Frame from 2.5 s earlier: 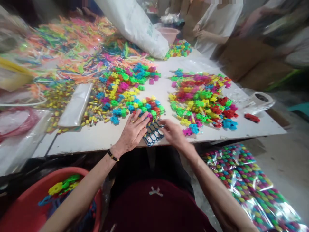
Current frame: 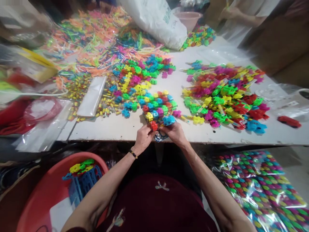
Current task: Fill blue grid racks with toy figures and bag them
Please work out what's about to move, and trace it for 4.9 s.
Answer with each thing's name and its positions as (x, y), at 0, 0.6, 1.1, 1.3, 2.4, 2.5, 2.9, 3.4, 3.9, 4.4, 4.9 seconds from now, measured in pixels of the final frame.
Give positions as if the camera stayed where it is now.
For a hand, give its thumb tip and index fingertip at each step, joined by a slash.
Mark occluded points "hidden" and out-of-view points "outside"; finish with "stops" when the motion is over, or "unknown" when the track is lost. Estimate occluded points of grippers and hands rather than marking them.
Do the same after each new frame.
blue grid rack: (161, 126) (161, 122) (171, 127) (171, 127) (171, 127) (171, 127) (171, 127) (171, 127) (171, 127) (171, 127) (165, 127)
magenta toy figure: (177, 114) (177, 114) (190, 110) (177, 117) hidden hidden hidden hidden hidden hidden hidden
blue toy figure: (169, 121) (159, 122) hidden hidden hidden hidden hidden hidden hidden hidden hidden
yellow toy figure: (198, 120) (198, 120) (198, 120) (198, 120) (182, 118) (183, 120) (188, 115) (176, 117) (176, 116) (172, 118) (166, 120)
left hand: (159, 130)/(157, 129) (158, 131)/(155, 130) (164, 121)/(170, 114) (163, 121)/(170, 113) (169, 119)/(175, 109) (170, 120)/(174, 111) (168, 121)/(174, 113) (167, 121)/(175, 112) (167, 120)/(175, 111) (171, 122)/(178, 112) (164, 121)/(171, 114)
right hand: (160, 127)/(161, 126) (162, 128)/(161, 128) (180, 120)/(182, 122) (164, 126)/(166, 125) (193, 125)/(188, 123) (192, 129)/(189, 127) (186, 125)/(189, 127) (167, 122)/(168, 121) (167, 122)/(168, 121) (166, 125)/(167, 126) (170, 123)/(170, 125)

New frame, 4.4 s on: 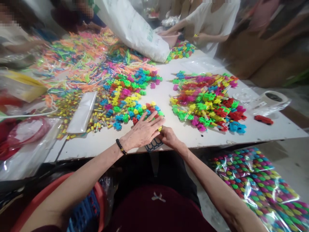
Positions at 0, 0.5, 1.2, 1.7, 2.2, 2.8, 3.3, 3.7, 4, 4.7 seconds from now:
blue grid rack: (153, 140) (151, 140) (149, 134) (150, 135) stops
yellow toy figure: (160, 128) (154, 132) (151, 128) hidden hidden hidden hidden hidden hidden hidden
green toy figure: hidden hidden hidden (168, 124) (160, 124) (155, 127) (155, 127) (155, 127) hidden hidden
yellow toy figure: hidden hidden hidden hidden hidden hidden hidden (182, 110) (172, 112) (162, 123)
left hand: (159, 132)/(165, 122) (152, 132)/(158, 124) (150, 120)/(155, 111) (153, 125)/(156, 116) (151, 127)/(157, 117) (154, 128)/(160, 121) (154, 129)/(159, 120) (154, 129)/(158, 118) (157, 125)/(163, 117) (157, 124)/(163, 116)
right hand: (156, 135)/(158, 136) (159, 133)/(160, 134) (171, 119)/(169, 118) (181, 128)/(179, 131) (154, 131)/(156, 132) (175, 116)/(172, 115) (168, 120)/(168, 117) (178, 113)/(184, 114) (175, 118)/(181, 124) (159, 130)/(161, 132)

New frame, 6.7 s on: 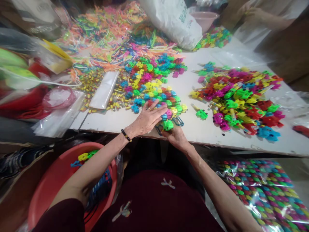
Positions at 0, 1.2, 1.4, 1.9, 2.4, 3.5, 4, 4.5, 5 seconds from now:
green toy figure: (202, 114) (196, 113) (196, 116) (187, 124) (173, 123) (170, 121) stops
magenta toy figure: hidden hidden hidden hidden hidden (194, 115) (183, 118) (178, 119) (174, 119)
left hand: (160, 118)/(169, 109) (169, 126)/(177, 115) (169, 125)/(178, 112) (169, 125)/(177, 117) (173, 125)/(181, 115) (164, 112)/(172, 103) (170, 122)/(176, 114) (178, 120)/(186, 112) (174, 111)/(182, 101)
right hand: (162, 132)/(165, 133) (198, 124)/(190, 124) (199, 123)/(200, 123) (174, 131)/(175, 130) (166, 130)/(163, 128) (198, 121)/(199, 124) (171, 124)/(172, 125) (171, 125)/(168, 125) (216, 119)/(213, 118)

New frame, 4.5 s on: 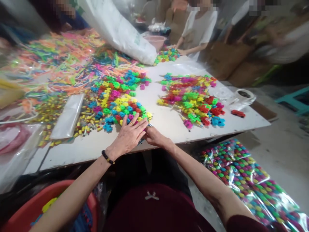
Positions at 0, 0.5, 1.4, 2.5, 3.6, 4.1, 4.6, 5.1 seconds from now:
magenta toy figure: hidden hidden (163, 122) (147, 130) stops
green toy figure: hidden hidden (200, 128) (200, 128) (170, 127) (161, 124) (150, 126) (149, 127)
left hand: (145, 131)/(151, 123) (139, 124)/(145, 114) (142, 133)/(148, 125) (145, 132)/(151, 122) (143, 128)/(150, 121) (149, 126)/(153, 117) (149, 126)/(153, 116) (147, 128)/(152, 124)
right hand: (144, 136)/(141, 137) (181, 121)/(179, 119) (165, 119)/(166, 119) (145, 136)/(143, 136) (175, 130)/(174, 125) (158, 133)/(161, 132) (149, 132)/(147, 131) (169, 122)/(167, 118)

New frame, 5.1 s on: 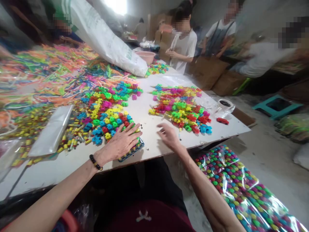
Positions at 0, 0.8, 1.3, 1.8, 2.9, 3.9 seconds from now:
blue grid rack: (129, 146) (129, 146) (129, 146) (129, 146) (129, 146) (123, 138)
green toy figure: hidden (118, 154) (118, 154) (118, 154) hidden (122, 149)
green toy figure: hidden (123, 150) (123, 150) (123, 150) hidden (127, 145)
magenta toy figure: hidden (128, 146) (128, 146) (128, 146) hidden (134, 141)
red toy figure: hidden hidden (179, 123) (161, 134) (144, 136) (147, 133)
left hand: (138, 139)/(142, 134) (135, 130)/(137, 122) (135, 130)/(136, 123) (132, 125)/(134, 118) (138, 142)/(145, 131) (124, 157)/(121, 144)
right hand: (160, 131)/(157, 127) (153, 137)/(155, 140) (178, 130)/(180, 135) (168, 140)/(170, 142) (142, 141)/(140, 140) (144, 146)/(142, 141)

